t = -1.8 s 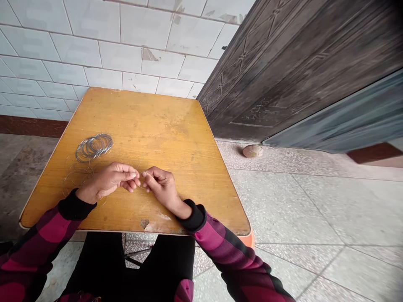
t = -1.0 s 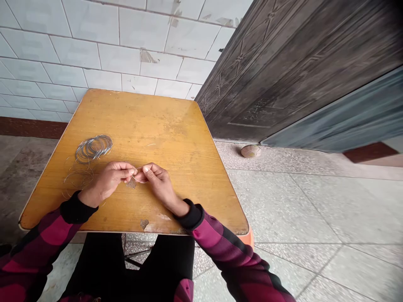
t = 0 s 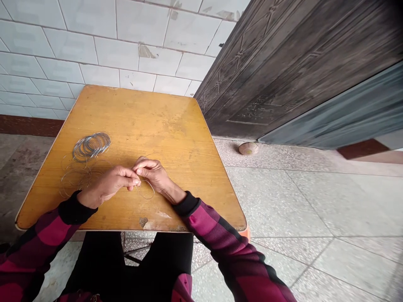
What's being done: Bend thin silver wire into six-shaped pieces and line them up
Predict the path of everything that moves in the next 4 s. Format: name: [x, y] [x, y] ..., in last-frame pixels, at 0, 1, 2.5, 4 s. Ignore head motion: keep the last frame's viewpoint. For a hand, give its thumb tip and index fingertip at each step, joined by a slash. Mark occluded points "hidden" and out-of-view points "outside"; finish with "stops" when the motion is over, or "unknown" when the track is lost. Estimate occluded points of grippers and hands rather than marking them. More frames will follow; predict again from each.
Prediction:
thin silver wire piece: [145, 185] [136, 164] [137, 169] [140, 178]
left hand: [139, 182]/[138, 188] [134, 169]/[130, 175] [135, 165]/[134, 169] [138, 173]/[136, 183]
right hand: [136, 171]/[136, 170] [156, 151]/[154, 152] [139, 166]/[136, 167] [139, 170]/[138, 169]

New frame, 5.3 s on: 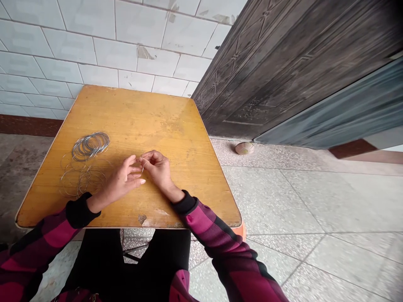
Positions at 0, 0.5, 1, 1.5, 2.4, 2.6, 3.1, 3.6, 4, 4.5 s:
thin silver wire piece: [142, 164] [140, 156] [140, 157] [136, 156] [137, 158] [137, 158] [142, 156] [145, 156] [141, 163] [144, 170]
left hand: [142, 177]/[137, 157] [136, 165]/[141, 166] [135, 164]/[140, 165] [137, 164]/[140, 165] [140, 166]/[142, 172] [140, 166]/[142, 172] [139, 168]/[139, 169] [140, 167]/[141, 168] [129, 148]/[129, 148] [144, 157]/[144, 158]
right hand: [140, 158]/[142, 159] [138, 161]/[138, 156] [139, 163]/[137, 155] [141, 164]/[134, 153] [140, 164]/[136, 161] [140, 163]/[137, 163] [145, 157]/[143, 159] [148, 158]/[145, 160] [145, 162]/[143, 166] [141, 174]/[140, 174]

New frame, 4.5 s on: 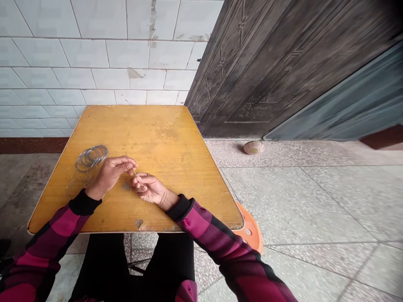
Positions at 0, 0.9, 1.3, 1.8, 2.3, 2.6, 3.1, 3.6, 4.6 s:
thin silver wire piece: [136, 175] [144, 173] [140, 172] [139, 167] [135, 166] [136, 165] [131, 159] [132, 158] [144, 177]
left hand: [133, 163]/[135, 165] [144, 177]/[148, 179] [141, 177]/[144, 182] [141, 172]/[139, 181] [138, 171]/[135, 176] [139, 168]/[136, 173] [135, 162]/[132, 168] [135, 162]/[132, 170] [144, 178]/[142, 183]
right hand: [134, 179]/[133, 179] [133, 179]/[137, 179] [138, 182]/[139, 181] [135, 180]/[134, 183] [139, 169]/[137, 172] [141, 166]/[137, 168] [130, 176]/[139, 150] [133, 173]/[147, 148] [143, 172]/[140, 172]

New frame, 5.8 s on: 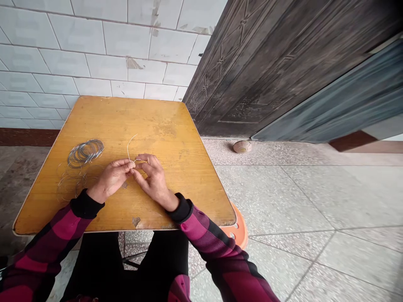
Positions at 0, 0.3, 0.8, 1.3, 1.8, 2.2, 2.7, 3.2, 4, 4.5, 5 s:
thin silver wire piece: [133, 159] [133, 161] [134, 163] [137, 161] [143, 160] stops
loose tangle of thin wire loops: [74, 182] [74, 182] [74, 182] [74, 182] [74, 182] [74, 182] [74, 182] [74, 182] [74, 182] [84, 189] [84, 190]
left hand: [135, 164]/[133, 167] [135, 164]/[134, 167] [135, 162]/[132, 167] [134, 160]/[134, 163] [138, 171]/[138, 164] [137, 175]/[139, 168] [137, 176]/[143, 169] [133, 167]/[136, 161] [82, 183]/[85, 179] [76, 189]/[79, 185] [79, 191]/[83, 187]
right hand: [133, 170]/[132, 170] [135, 169]/[133, 171] [142, 161]/[141, 162] [141, 163]/[143, 165] [148, 161]/[147, 164] [157, 159]/[154, 159] [148, 172]/[145, 169] [146, 167]/[147, 168] [142, 168]/[142, 168] [100, 206]/[103, 207] [98, 205]/[102, 208]

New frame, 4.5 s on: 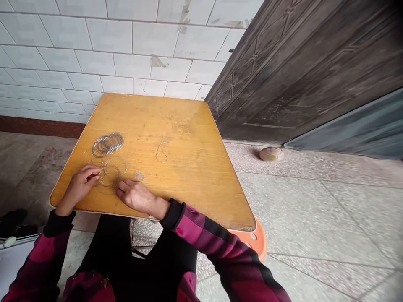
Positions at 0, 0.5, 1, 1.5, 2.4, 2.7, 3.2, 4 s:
thin silver wire piece: hidden hidden hidden hidden [104, 163] [99, 161] [85, 149] [96, 176]
left hand: [98, 175]/[101, 172] [101, 177]/[104, 174] [104, 180]/[106, 175] [107, 177]/[111, 178] [92, 162]/[95, 163] [86, 150]/[86, 153] [66, 148]/[67, 152] [87, 169]/[89, 169]
right hand: [118, 192]/[120, 195] [117, 192]/[119, 195] [124, 180]/[125, 183] [131, 164]/[133, 169] [131, 167]/[133, 171] [127, 175]/[129, 180] [130, 180]/[136, 180] [133, 178]/[139, 180]

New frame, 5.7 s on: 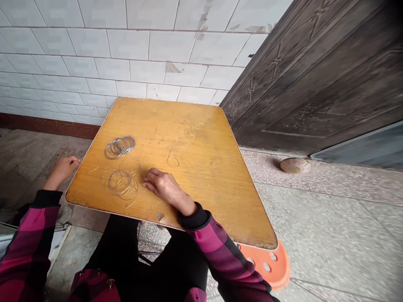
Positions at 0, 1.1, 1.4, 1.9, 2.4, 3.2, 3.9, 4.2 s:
thin silver wire piece: [93, 169] [170, 169] [171, 170] [171, 175] [172, 172] [179, 162] stops
left hand: [79, 163]/[77, 166] [173, 138]/[170, 145] [174, 138]/[171, 145] [190, 145]/[179, 154] [183, 139]/[181, 148] [177, 158]/[175, 160] [178, 167]/[176, 170] [178, 169]/[176, 172]
right hand: [145, 183]/[145, 182] [187, 159]/[183, 166] [187, 165]/[180, 172] [182, 174]/[177, 188] [181, 167]/[174, 173] [186, 166]/[179, 160] [188, 175]/[176, 165] [187, 172]/[178, 166]

